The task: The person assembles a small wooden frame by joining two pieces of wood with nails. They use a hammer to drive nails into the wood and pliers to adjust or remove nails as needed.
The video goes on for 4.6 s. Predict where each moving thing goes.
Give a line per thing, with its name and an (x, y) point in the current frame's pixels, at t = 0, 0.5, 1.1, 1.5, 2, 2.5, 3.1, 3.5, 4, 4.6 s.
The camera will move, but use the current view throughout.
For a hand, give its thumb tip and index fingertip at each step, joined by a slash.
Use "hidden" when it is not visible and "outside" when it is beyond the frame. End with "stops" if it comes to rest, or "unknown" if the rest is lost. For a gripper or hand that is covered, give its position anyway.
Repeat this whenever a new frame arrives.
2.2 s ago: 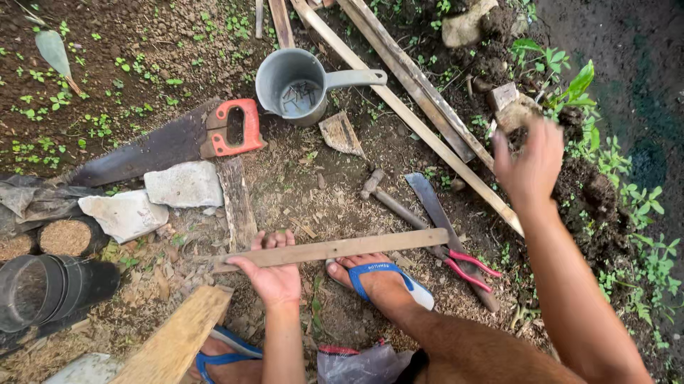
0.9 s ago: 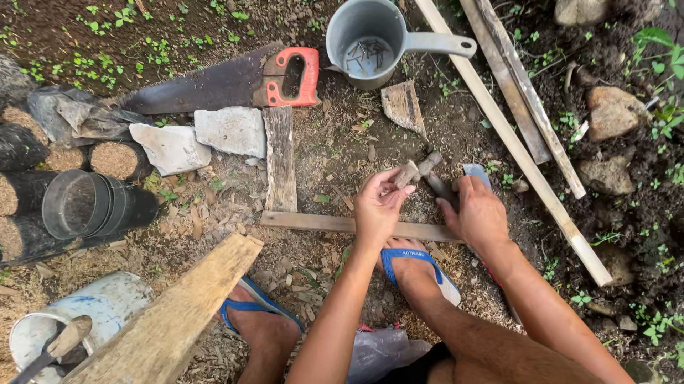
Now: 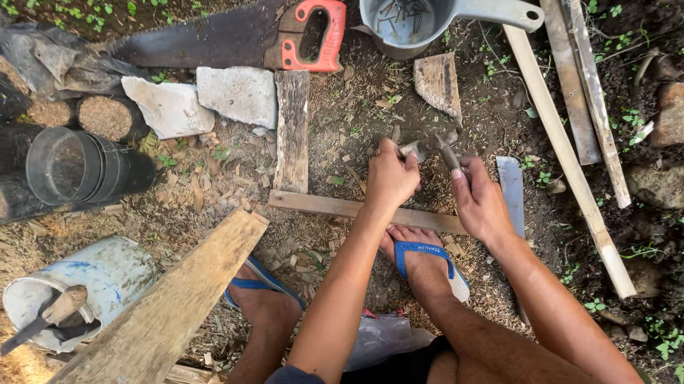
hammer: (453, 163) (467, 167) (473, 153) (488, 164) stops
red-handled pliers: (518, 269) (518, 269) (518, 269) (518, 269) (506, 260) (493, 241) (461, 226) (455, 223) (501, 119) (439, 187)
small wood chunk: (411, 151) (416, 152) (416, 153) (410, 164) (405, 173) (427, 177) (420, 170) (409, 167) (384, 147) (380, 145)
left hand: (413, 154)/(401, 151) (414, 152)/(406, 168) (414, 153)/(406, 165) (402, 175)/(403, 150) (399, 183)/(391, 159) (422, 189)/(417, 174) (415, 186)/(408, 171) (412, 171)/(405, 163) (384, 152)/(378, 142) (381, 147)/(370, 138)
right hand: (458, 174)/(461, 168) (460, 177)/(461, 171) (471, 167)/(471, 158) (504, 183)/(513, 171) (495, 271)/(518, 252) (499, 267)/(503, 268) (476, 247)/(460, 246) (460, 246)/(457, 245) (498, 140)/(486, 161) (443, 209)/(455, 187)

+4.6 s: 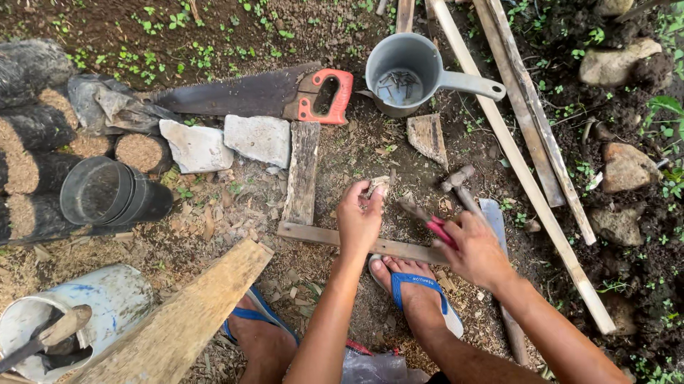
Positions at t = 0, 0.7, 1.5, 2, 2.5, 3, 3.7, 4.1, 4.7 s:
hammer: (468, 199) (468, 199) (468, 199) (468, 199) (468, 199) (468, 199) (468, 199) (471, 196) (476, 170)
small wood chunk: (377, 187) (406, 188) hidden hidden hidden hidden hidden hidden hidden
wedge-shaped wood offcut: (427, 138) (448, 170) (493, 15) hidden hidden hidden hidden hidden hidden
short weathered plank: (301, 173) (301, 173) (301, 173) (307, 161) (321, 146) (355, 170) (383, 192) (394, 222) (401, 230)
left hand: (379, 188)/(369, 181) (398, 189)/(403, 180) (353, 192)/(337, 175) (325, 179)/(289, 169) (348, 153)/(337, 152) (349, 156)/(388, 166) (395, 215)/(373, 189) (404, 238)/(377, 213) (411, 219)/(396, 218)
right hand: (435, 245)/(445, 227) (475, 191)/(457, 179) (533, 19)/(496, 28) (405, 268)/(417, 241) (417, 241)/(425, 222) (434, 231)/(444, 206) (438, 232)/(456, 211) (470, 204)/(484, 199) (474, 179)/(471, 161)

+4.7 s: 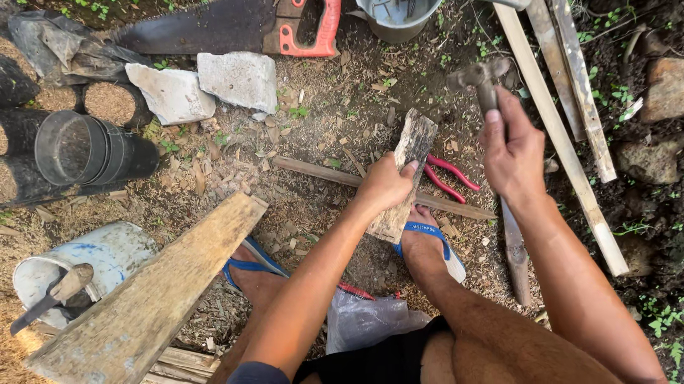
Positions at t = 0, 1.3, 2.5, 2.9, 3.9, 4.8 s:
long thin wooden slat: (383, 188) (383, 188) (383, 188) (374, 184) (153, 212) outside
hammer: (488, 102) (483, 131) stops
short weathered plank: (404, 176) (393, 143) (381, 122) stops
left hand: (414, 163)/(399, 163) (416, 159)/(396, 108) (343, 183)/(355, 146) (296, 278)/(329, 229) outside outside/(78, 361)
right hand: (486, 114)/(484, 93) (490, 126)/(495, 102) (470, 174)/(483, 159) (445, 206)/(447, 185) (271, 159)/(249, 128) (195, 243)/(150, 203)

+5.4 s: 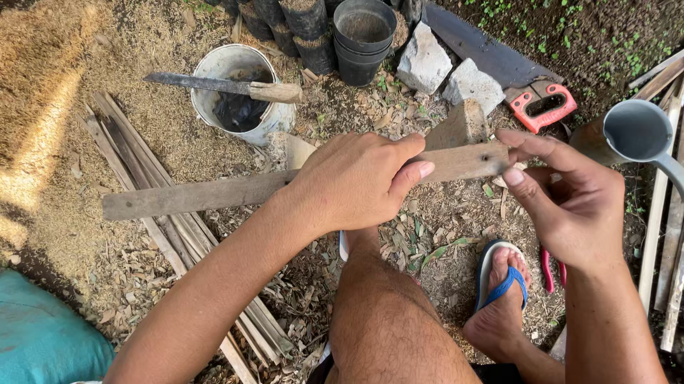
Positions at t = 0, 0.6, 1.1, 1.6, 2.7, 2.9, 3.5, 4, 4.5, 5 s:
long thin wooden slat: (305, 183) (302, 181) (309, 181) (309, 180) (315, 173) (318, 172) (321, 172) (314, 172) (310, 174) (305, 174)
left hand: (423, 167)/(416, 156) (423, 165)/(418, 145) (427, 167)/(419, 150) (424, 170)/(415, 152) (460, 142)/(441, 136) (458, 138)/(431, 144) (459, 140)/(438, 146) (470, 140)/(449, 136) (477, 144)/(453, 136) (473, 136)/(460, 118)
right hand: (508, 175)/(511, 140) (508, 169)/(509, 138) (513, 175)/(519, 144) (507, 173)/(514, 141) (468, 188)/(490, 108) (445, 192)/(484, 92) (444, 186)/(473, 96) (451, 183)/(477, 99) (453, 186)/(480, 102) (566, 140)/(553, 134)

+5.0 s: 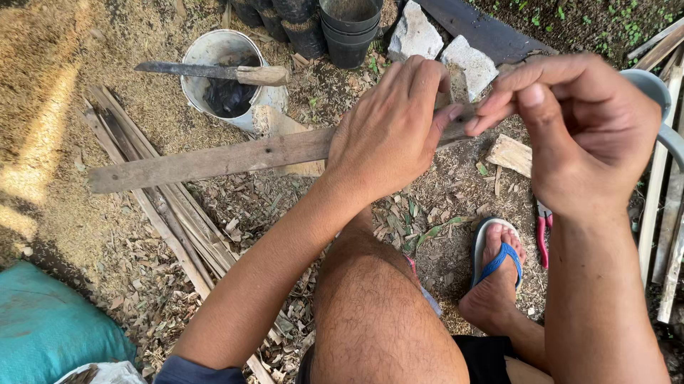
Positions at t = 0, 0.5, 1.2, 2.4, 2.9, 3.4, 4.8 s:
long thin wooden slat: (286, 150) (288, 150) (352, 134) (280, 156) (282, 152) (282, 151) (304, 141)
left hand: (451, 106)/(438, 88) (456, 121)/(443, 97) (478, 105)/(493, 69) (443, 123)/(465, 96) (444, 120)/(453, 110) (445, 116)/(455, 110) (430, 145)/(439, 98)
right hand: (535, 101)/(523, 96) (421, 189)/(417, 179) (455, 172)/(456, 167) (489, 105)/(472, 109) (507, 100)/(528, 107) (504, 98)/(516, 103) (479, 116)/(485, 100)

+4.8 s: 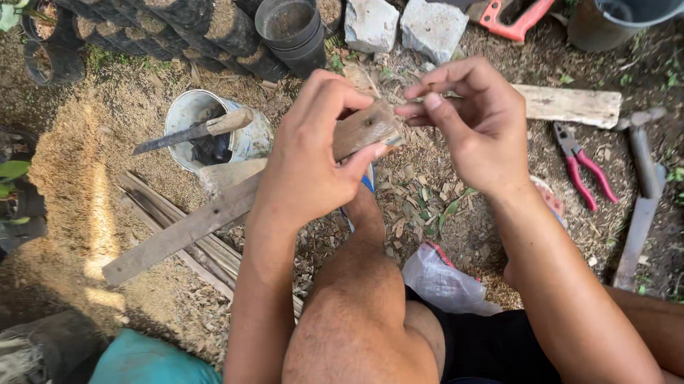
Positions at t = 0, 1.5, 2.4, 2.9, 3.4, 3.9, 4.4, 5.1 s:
long thin wooden slat: (251, 195) (261, 197) (259, 196) (262, 198) (263, 196) (248, 201) (229, 208) (245, 204)
hammer: (642, 153) (642, 153) (642, 153) (642, 153) (642, 153) (642, 153) (642, 153) (673, 138)
small nail: (425, 99) (427, 101) (426, 100) (411, 87) (389, 98) (379, 107) hidden hidden
left hand: (383, 148)/(365, 104) (402, 151)/(385, 104) (403, 148)/(377, 113) (404, 147)/(383, 114) (410, 145)/(389, 89) (402, 128)/(379, 89) (376, 122)/(376, 111) (397, 118)/(395, 108)
right hand: (428, 95)/(427, 79) (431, 106)/(430, 93) (426, 101)/(428, 87) (417, 86)/(433, 74) (397, 86)/(412, 85) (394, 108)/(405, 103) (412, 128)/(418, 83) (665, 150)/outside

